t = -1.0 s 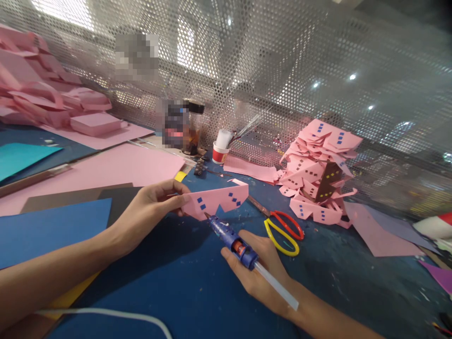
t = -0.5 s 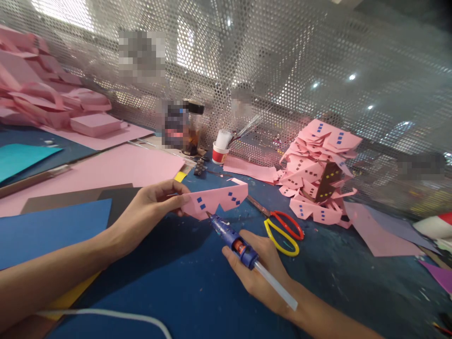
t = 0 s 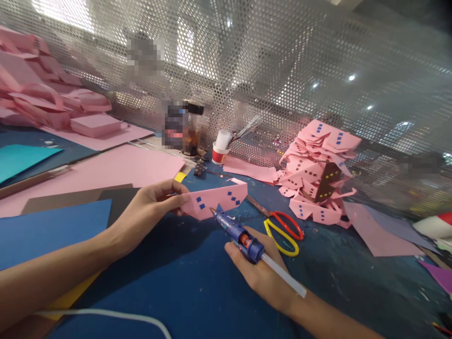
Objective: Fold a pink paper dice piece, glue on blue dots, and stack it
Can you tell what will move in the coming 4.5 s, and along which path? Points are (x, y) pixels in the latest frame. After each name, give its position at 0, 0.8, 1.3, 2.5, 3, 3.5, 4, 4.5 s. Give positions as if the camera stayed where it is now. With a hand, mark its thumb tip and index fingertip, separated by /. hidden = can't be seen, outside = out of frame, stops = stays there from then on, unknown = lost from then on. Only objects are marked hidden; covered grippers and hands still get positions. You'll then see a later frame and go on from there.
pink folded paper piece with blue dots: (215, 199) (215, 199) (213, 197) (198, 178) (200, 181) (200, 181) (202, 182) (209, 193)
blue hot glue gun: (240, 236) (235, 239) (238, 238) (246, 223) (243, 224) (242, 223) (245, 222) (241, 242)
left hand: (193, 195)/(189, 201) (194, 195)/(190, 201) (193, 194)/(189, 200) (180, 183)/(176, 184) (183, 183)/(178, 185) (184, 183)/(178, 185) (183, 183)/(178, 186) (189, 191)/(186, 195)
right hand: (230, 245)/(241, 257) (227, 248)/(241, 260) (229, 246)/(242, 259) (240, 232)/(245, 239) (238, 233)/(244, 240) (238, 233)/(242, 237) (238, 234)/(243, 242) (233, 250)/(246, 259)

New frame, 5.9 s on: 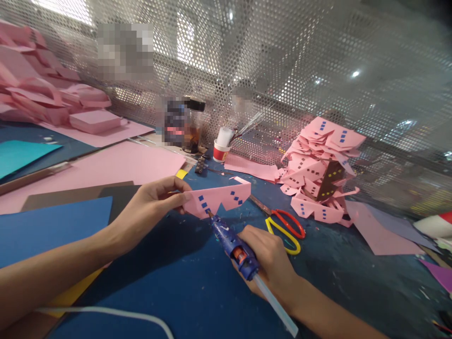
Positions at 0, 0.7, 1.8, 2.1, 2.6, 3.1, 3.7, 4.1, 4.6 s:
pink folded paper piece with blue dots: (218, 199) (217, 198) (206, 186) (206, 184) stops
blue hot glue gun: (234, 248) (241, 251) (266, 238) (264, 240) (276, 228) (284, 223) (282, 223) (282, 225) (262, 236)
left hand: (195, 195)/(191, 200) (192, 196)/(191, 199) (184, 188)/(180, 185) (184, 186)/(180, 185) (184, 186)/(179, 184) (183, 185)/(178, 183) (186, 187)/(180, 184) (186, 187)/(180, 183) (182, 184)/(178, 185)
right hand: (236, 254)/(238, 254) (240, 255)/(241, 255) (266, 246)/(269, 243) (264, 246)/(269, 244) (272, 236)/(277, 232) (277, 230)/(280, 229) (274, 233)/(278, 230) (272, 233)/(276, 227) (263, 245)/(268, 239)

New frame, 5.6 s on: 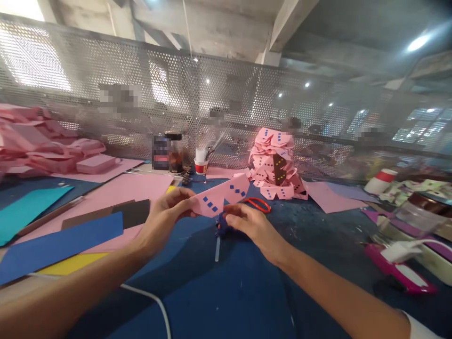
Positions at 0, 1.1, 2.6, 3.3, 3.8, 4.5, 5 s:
pink folded paper piece with blue dots: (220, 196) (226, 209) stops
left hand: (199, 198)/(196, 201) (207, 214)/(206, 216) (205, 212)/(203, 217) stops
right hand: (227, 218)/(224, 212) (224, 225)/(224, 225) (245, 205)/(245, 207) (245, 205)/(245, 207) (245, 205)/(246, 208) (245, 206)/(246, 207) (246, 202)/(244, 204)

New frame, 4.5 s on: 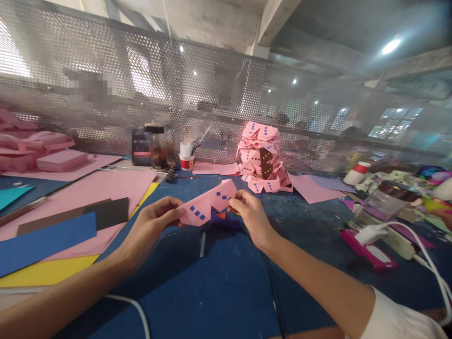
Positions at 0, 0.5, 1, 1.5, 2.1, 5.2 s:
pink folded paper piece with blue dots: (208, 203) (207, 203) (210, 204) (209, 202) (209, 204) (258, 132)
left hand: (187, 208)/(185, 212) (187, 207)/(185, 211) (187, 207)/(187, 208) (185, 205)/(186, 200) (180, 202)/(187, 191) (180, 211)/(183, 205)
right hand: (229, 200)/(231, 201) (231, 196)/(229, 198) (236, 193)/(234, 190) (236, 193)/(235, 185) (236, 192)/(232, 197) (272, 124)/(277, 121)

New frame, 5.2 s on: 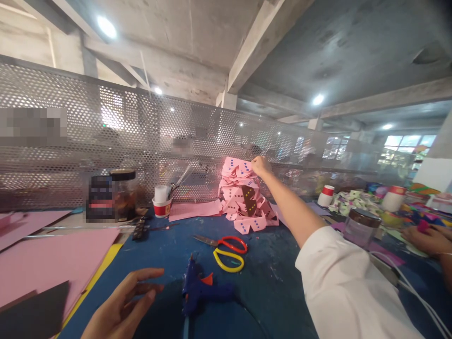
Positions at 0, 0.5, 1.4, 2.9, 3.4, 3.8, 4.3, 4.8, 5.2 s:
plain pink paper sheet: (49, 266) (49, 266) (49, 266) (49, 266) (49, 266) (21, 288) stops
left hand: (155, 287)/(158, 273) (164, 288)/(165, 276) (159, 289)/(165, 274) outside/(27, 330) outside/(23, 338) outside outside outside outside
right hand: (250, 162)/(253, 158) (247, 161)/(248, 165) (221, 206)/(219, 209) (234, 253)/(234, 253) stops

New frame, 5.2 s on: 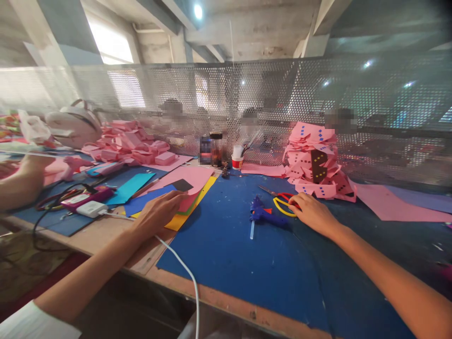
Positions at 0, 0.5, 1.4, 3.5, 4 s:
plain pink paper sheet: (184, 183) (184, 182) (183, 183) (218, 179) (222, 175)
blue paper strip: (147, 200) (145, 201) (143, 205) (133, 204) (133, 204)
left hand: (180, 202)/(190, 198) (176, 197)/(181, 190) (178, 199)/(175, 200) (190, 145)/(187, 134) (216, 158)/(218, 147)
right hand: (290, 205)/(291, 206) (291, 204)/(290, 205) (291, 204)/(290, 205) (291, 204)/(290, 205) (279, 222)/(278, 217)

